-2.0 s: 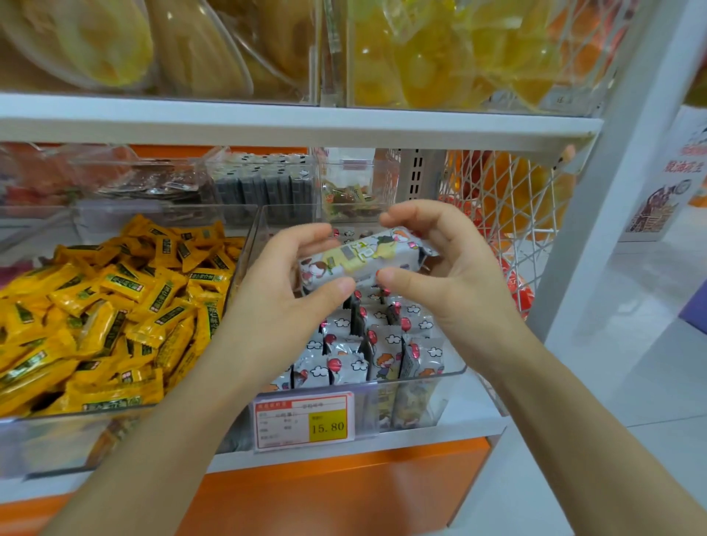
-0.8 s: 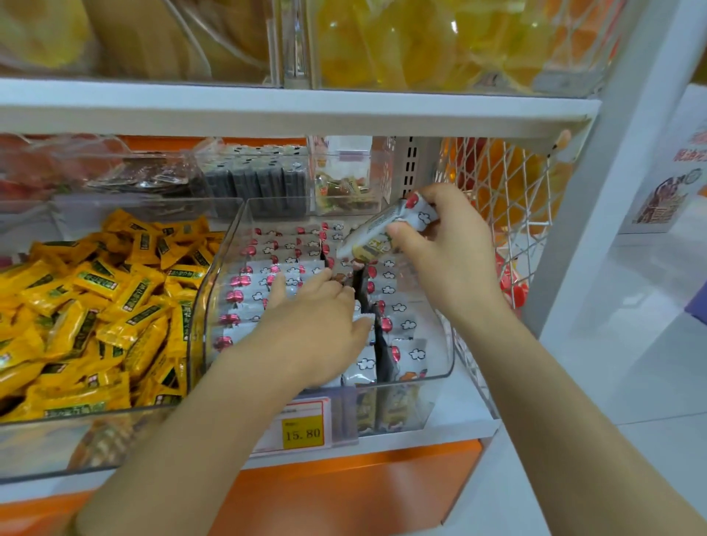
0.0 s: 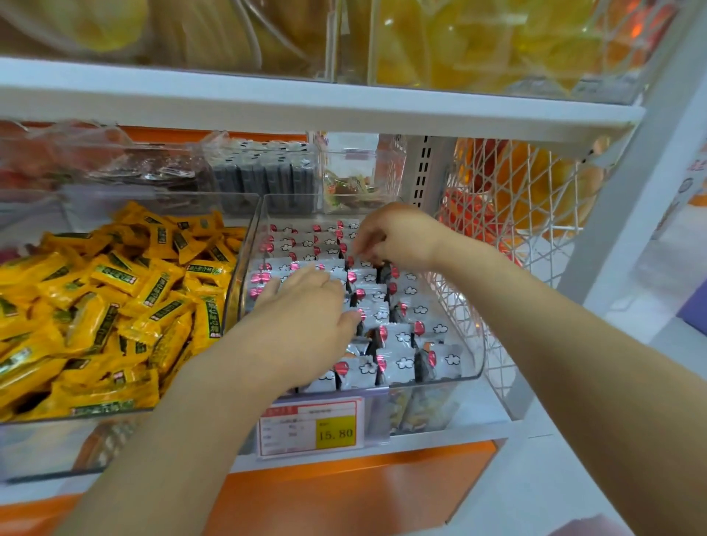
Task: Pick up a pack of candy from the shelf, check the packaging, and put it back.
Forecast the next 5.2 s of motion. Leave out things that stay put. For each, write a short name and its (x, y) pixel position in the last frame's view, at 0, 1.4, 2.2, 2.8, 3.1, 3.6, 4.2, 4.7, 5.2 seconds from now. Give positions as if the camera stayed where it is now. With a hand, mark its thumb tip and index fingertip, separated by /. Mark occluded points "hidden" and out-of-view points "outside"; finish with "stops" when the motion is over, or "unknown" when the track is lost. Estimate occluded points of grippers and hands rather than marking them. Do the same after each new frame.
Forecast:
silver cartoon candy pack: hidden (366, 247) (373, 234) (371, 242) (364, 255) (377, 267) (366, 271) (376, 263) (378, 258)
left hand: (357, 303)/(336, 300) (299, 245)/(323, 249) (307, 241)/(327, 254) (318, 256)/(338, 227) (318, 255)/(324, 212) (345, 261)/(348, 236) (329, 237)/(327, 263) (349, 241)/(353, 241) (367, 257)/(364, 231)
right hand: (371, 242)/(351, 246) (418, 226)/(422, 233) (430, 236)/(430, 223) (425, 250)/(432, 240) (410, 244)/(408, 233) (406, 232)/(404, 248) (395, 238)/(397, 254) (419, 221)/(401, 237) (431, 217)/(417, 243)

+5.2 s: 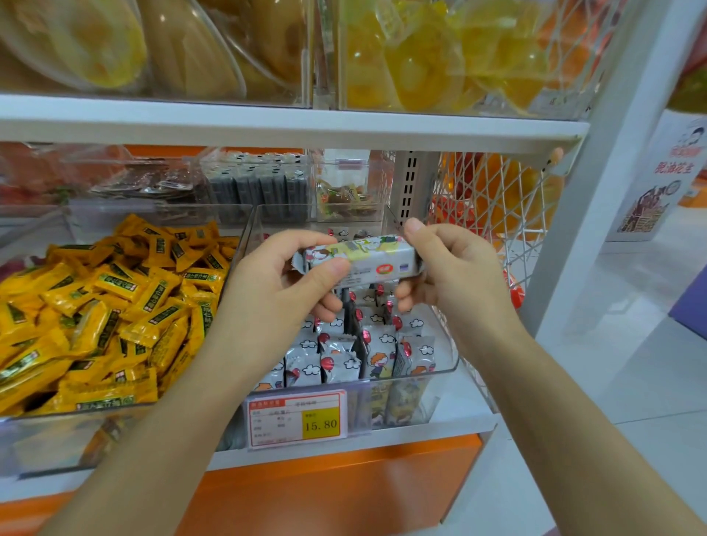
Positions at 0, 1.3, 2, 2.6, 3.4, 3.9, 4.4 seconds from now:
silver cartoon candy pack: (357, 261) (408, 232) (346, 266) hidden hidden hidden hidden
silver cartoon candy pack: hidden hidden hidden hidden (346, 236) (361, 242) (382, 235)
left hand: (344, 260)/(343, 237) (385, 282)/(359, 260) (371, 297)/(365, 287) (352, 286)/(346, 287) (315, 260)/(306, 228) (327, 265)/(337, 257) (351, 265)/(349, 266)
right hand: (405, 223)/(394, 247) (421, 208)/(420, 203) (331, 256)/(343, 262) (355, 246)/(334, 255) (366, 211)/(368, 215) (378, 216)/(385, 226) (421, 200)/(418, 199)

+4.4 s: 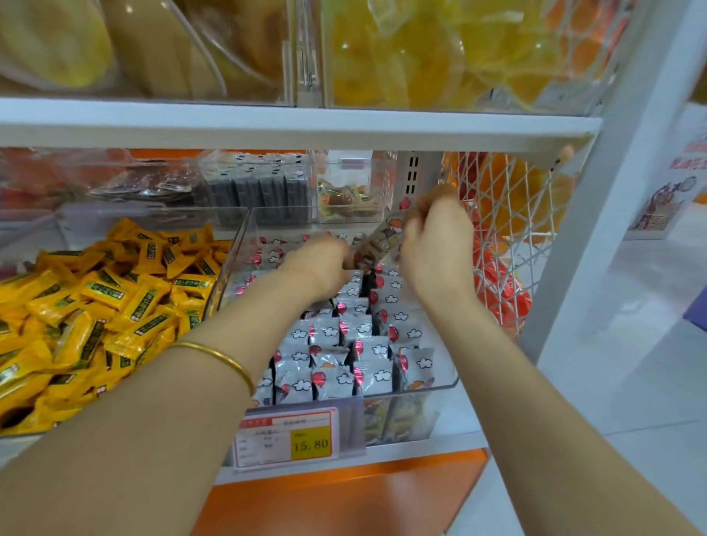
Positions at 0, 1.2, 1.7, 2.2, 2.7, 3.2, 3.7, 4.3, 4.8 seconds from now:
silver cartoon candy pack: (379, 240) (380, 237) (381, 235) (343, 248) (334, 240) (348, 251) (342, 270) (347, 289) (356, 255)
left hand: (349, 270)/(347, 271) (333, 267)/(328, 275) (327, 250)/(332, 249) (286, 249)/(298, 257) (269, 245)/(270, 235) (306, 257)/(297, 258) (317, 268)/(320, 235) (319, 270)/(318, 290) (335, 270)/(328, 228)
right hand: (420, 202)/(418, 202) (420, 207)/(420, 206) (418, 203)/(413, 204) (391, 242)/(385, 245) (399, 250)/(397, 239) (399, 240)/(403, 244) (382, 251)/(381, 254) (374, 250)/(371, 261) (395, 236)/(382, 214)

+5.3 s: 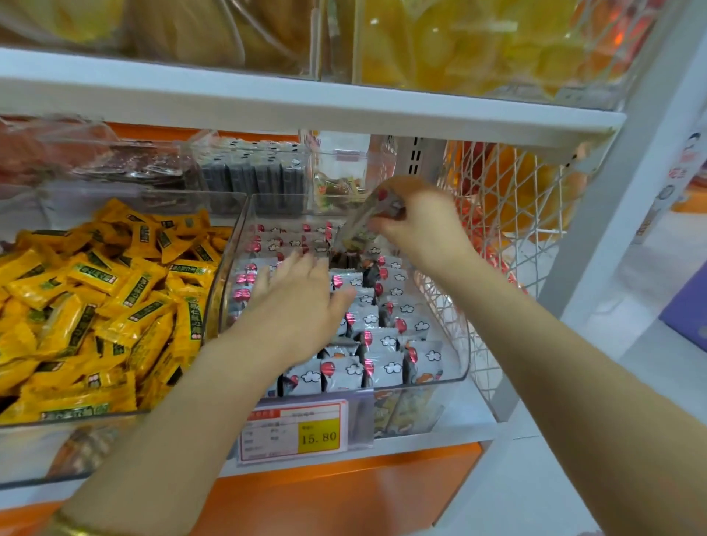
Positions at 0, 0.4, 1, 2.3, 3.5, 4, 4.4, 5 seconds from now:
silver cartoon candy pack: (362, 224) (342, 259) hidden hidden hidden hidden hidden hidden
silver cartoon candy pack: hidden hidden hidden (347, 233) (362, 252) (373, 269) (361, 264) (366, 243)
left hand: (350, 284)/(323, 257) (345, 277)/(324, 250) (346, 277)/(326, 255) (258, 210)/(305, 238) (319, 244)/(319, 213) (336, 250)/(332, 260) (327, 243)/(329, 243) (340, 267)/(332, 195)
right hand: (366, 215)/(367, 199) (340, 248)/(330, 246) (336, 228)/(340, 227) (412, 238)/(401, 234) (401, 248)/(393, 221) (406, 235)/(402, 248) (400, 238)/(396, 239) (395, 262)/(406, 215)

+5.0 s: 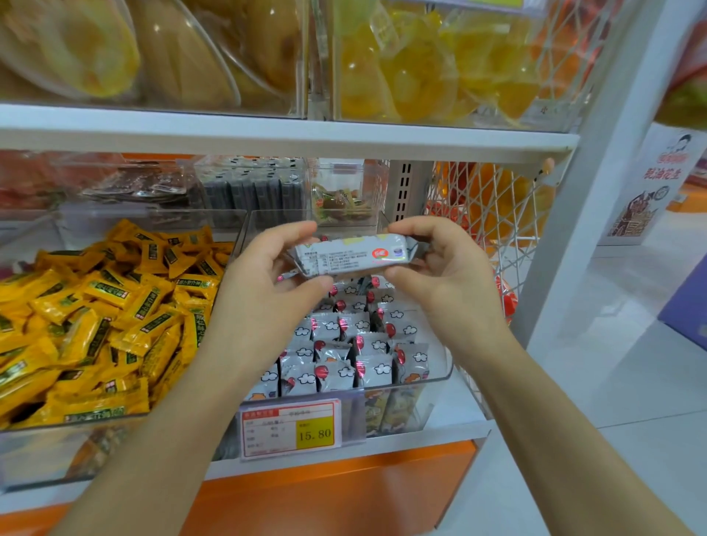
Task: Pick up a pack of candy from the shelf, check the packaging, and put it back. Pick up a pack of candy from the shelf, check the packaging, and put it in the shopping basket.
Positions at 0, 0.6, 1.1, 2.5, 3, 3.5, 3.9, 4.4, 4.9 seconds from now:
silver cartoon candy pack: (353, 255) (339, 265) (395, 226) hidden hidden hidden hidden hidden hidden
silver cartoon candy pack: hidden hidden hidden hidden hidden (331, 234) (329, 272) (327, 285) (327, 278)
left hand: (330, 278)/(321, 214) (325, 270)/(314, 228) (354, 287)/(329, 236) (353, 287)/(333, 265) (350, 285)/(331, 264) (326, 265)/(307, 217) (335, 300)/(326, 266) (331, 261)/(330, 246) (340, 293)/(322, 254)
right hand: (381, 271)/(387, 230) (395, 255)/(387, 234) (405, 218)/(413, 204) (327, 246)/(331, 248) (327, 228)/(330, 232) (371, 188)/(365, 190) (337, 242)/(334, 226) (334, 260)/(334, 255) (345, 253)/(349, 257)

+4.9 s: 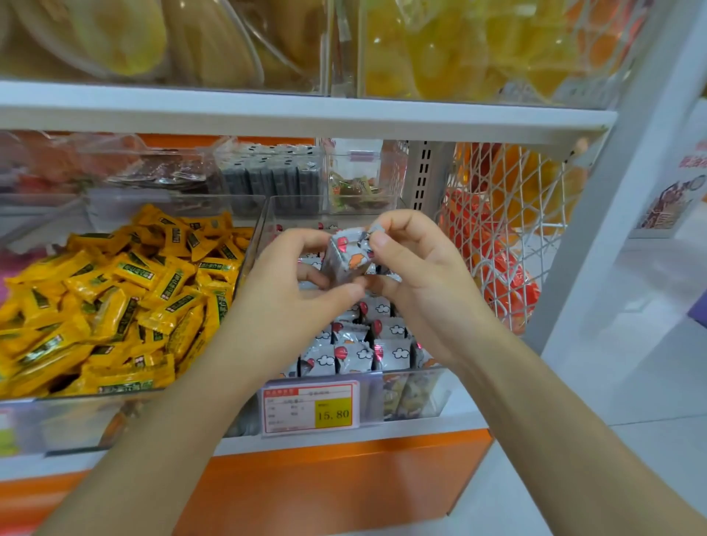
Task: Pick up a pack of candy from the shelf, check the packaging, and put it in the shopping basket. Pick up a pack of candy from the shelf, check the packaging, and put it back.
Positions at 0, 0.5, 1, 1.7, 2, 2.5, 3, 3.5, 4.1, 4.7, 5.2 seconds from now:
silver cartoon candy pack: (349, 260) (199, 266) outside outside outside hidden hidden hidden hidden hidden hidden
silver cartoon candy pack: (421, 384) (421, 384) (421, 384) (421, 384) (421, 384) (421, 384) (421, 384) (449, 311) (377, 246) (383, 244) (379, 258)
left hand: (360, 277)/(342, 237) (244, 277)/(240, 248) outside outside outside (293, 355)/(311, 330) (398, 305)/(401, 299) (382, 276)/(400, 263) (306, 232)/(323, 260) (329, 254)/(348, 269) (333, 265)/(354, 219)
right hand: (366, 237)/(370, 240) (307, 246)/(295, 233) outside outside outside (414, 331)/(403, 334) (421, 338)/(420, 325) (456, 263)/(468, 270) (434, 247)/(432, 242) (435, 260)/(442, 252) (427, 256)/(426, 233)

